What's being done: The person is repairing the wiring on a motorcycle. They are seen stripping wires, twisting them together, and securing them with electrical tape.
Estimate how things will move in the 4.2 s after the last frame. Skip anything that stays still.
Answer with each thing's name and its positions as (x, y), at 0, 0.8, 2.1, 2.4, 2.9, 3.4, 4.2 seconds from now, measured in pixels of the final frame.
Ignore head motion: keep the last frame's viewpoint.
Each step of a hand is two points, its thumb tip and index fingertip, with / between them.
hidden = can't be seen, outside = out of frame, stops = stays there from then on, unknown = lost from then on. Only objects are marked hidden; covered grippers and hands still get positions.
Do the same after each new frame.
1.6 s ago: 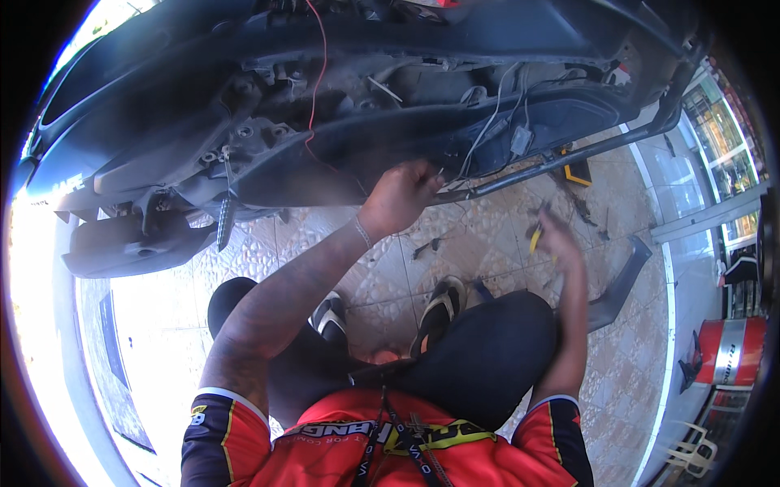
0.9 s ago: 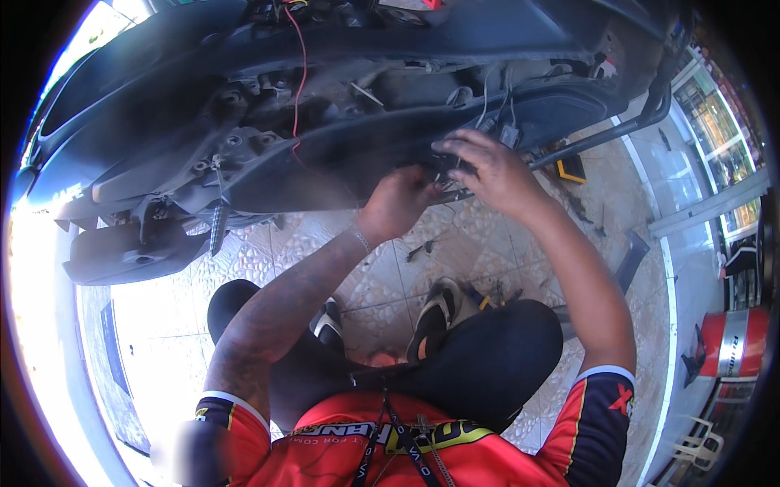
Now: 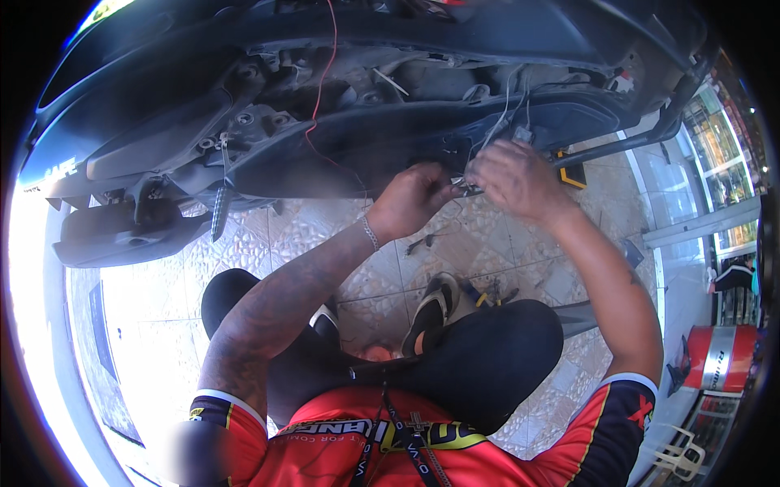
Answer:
left hand: (457, 194)/(441, 191) (459, 193)/(445, 189) (455, 194)/(442, 192) (462, 192)/(448, 191) (458, 191)/(444, 191) (455, 190)/(442, 188) (449, 188)/(439, 162)
right hand: (475, 178)/(470, 168) (472, 170)/(481, 176) (475, 172)/(472, 160) (467, 162)/(482, 165) (476, 173)/(469, 159) (480, 151)/(473, 163) (466, 162)/(465, 164)

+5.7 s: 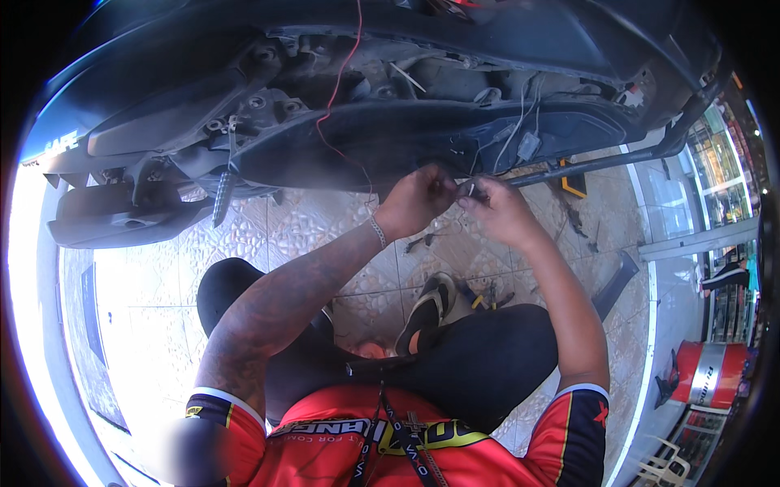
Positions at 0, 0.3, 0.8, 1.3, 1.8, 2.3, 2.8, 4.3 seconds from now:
left hand: (451, 196)/(447, 189) (451, 194)/(446, 188) (451, 191)/(443, 168) (449, 185)/(449, 182) (449, 186)/(449, 188) (451, 188)/(452, 186) (454, 189)/(457, 186) (457, 189)/(457, 190)
right hand: (463, 204)/(466, 191) (466, 204)/(465, 194) (469, 184)/(465, 178) (470, 180)/(462, 168) (467, 186)/(468, 183) (478, 190)/(475, 179) (509, 194)/(511, 184) (502, 188)/(517, 191)

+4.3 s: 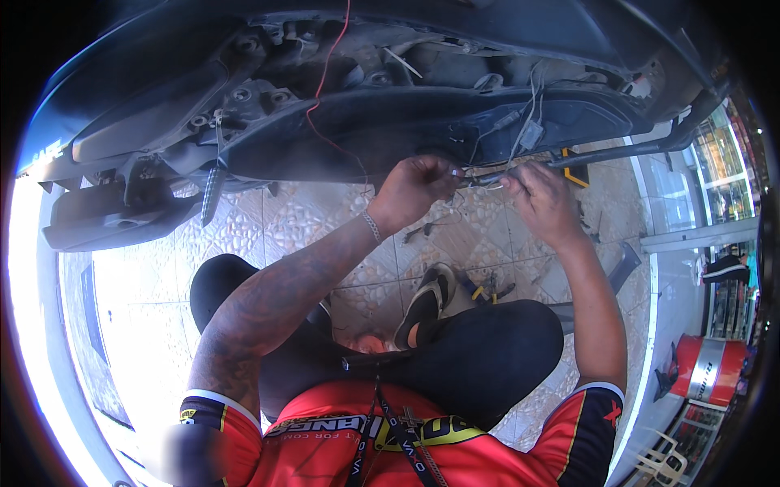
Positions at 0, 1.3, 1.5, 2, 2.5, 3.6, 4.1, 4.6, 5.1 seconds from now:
gray-white wire with thin spliced leads: (475, 174) (452, 163) (451, 164) (452, 169) (452, 171) (456, 171) (457, 176) (459, 174) (464, 171)
left hand: (456, 180)/(457, 181) (442, 165)/(445, 161) (442, 166)/(442, 160) (443, 173)/(439, 166) (443, 174)/(437, 172) (447, 179)/(439, 179) (446, 186)/(441, 183) (454, 182)/(448, 178) (452, 185)/(452, 178)
right hand: (504, 180)/(519, 183) (462, 163)/(469, 156) (460, 170)/(465, 161) (462, 181)/(465, 173) (462, 183)/(465, 175) (462, 180)/(462, 165) (464, 188)/(455, 167) (473, 180)/(473, 170) (474, 184)/(472, 163)

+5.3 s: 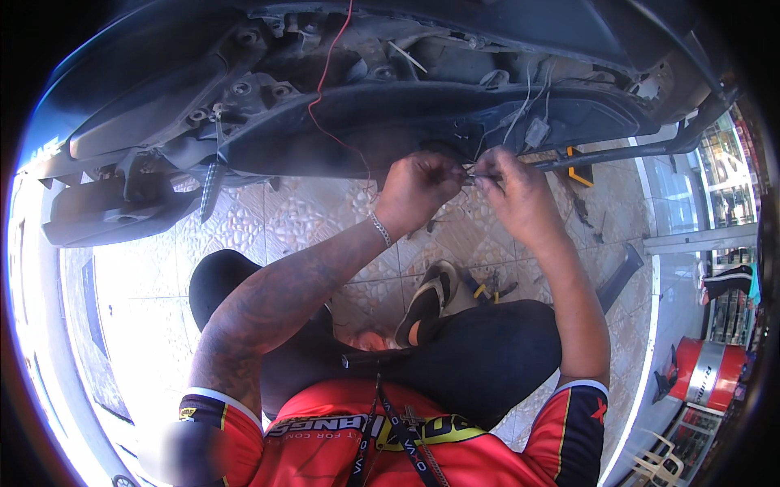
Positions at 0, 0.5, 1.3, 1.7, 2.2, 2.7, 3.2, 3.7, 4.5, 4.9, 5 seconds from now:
gray-white wire with thin spliced leads: (469, 173) (465, 168) (459, 172) (462, 168) (453, 165) (460, 170) (462, 169) stops
right hand: (483, 179)/(486, 164) (478, 176)/(481, 161) (464, 179)/(464, 181) (474, 176)/(475, 163) (467, 174)/(467, 161) (466, 170)/(469, 174) (476, 180)/(477, 166) (486, 186)/(478, 170) (472, 174)/(474, 164) (472, 173)/(473, 164) (472, 175)/(475, 171)

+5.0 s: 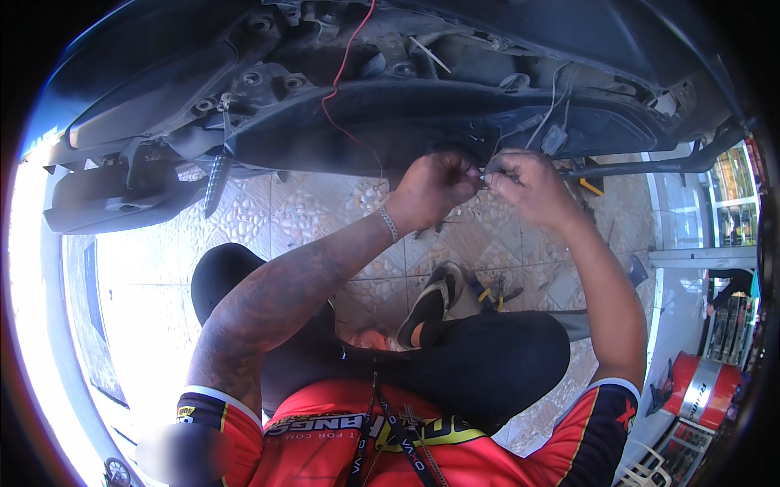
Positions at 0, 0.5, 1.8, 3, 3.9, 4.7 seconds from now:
gray-white wire with thin spliced leads: (483, 177) (483, 179) (476, 180) (452, 129) (453, 134) (446, 139)
left hand: (473, 186)/(470, 180) (473, 186)/(468, 181) (466, 189)/(463, 182) (438, 140)/(437, 145) (425, 136)/(419, 139) (420, 145)/(418, 142)
right hand: (488, 182)/(491, 177) (490, 196)/(492, 178) (484, 196)/(489, 182) (465, 132)/(473, 125) (477, 188)/(492, 149) (422, 343)/(436, 303)

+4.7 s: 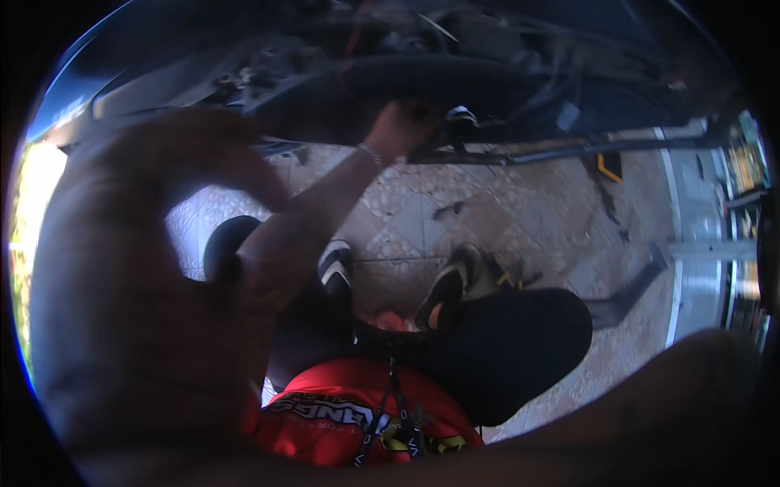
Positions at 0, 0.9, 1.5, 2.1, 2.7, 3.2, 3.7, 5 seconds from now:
thin dark wire: hidden (506, 140) (509, 146) (512, 153) (512, 157) (511, 155) (510, 153) (513, 159)
right hand: (436, 292)/(450, 252) (415, 306)/(425, 283) (509, 155)/(515, 153) (517, 162)/(514, 163) (517, 166)/(519, 165) (466, 114)/(478, 103) (522, 144)/(530, 147) (518, 168)/(518, 156)

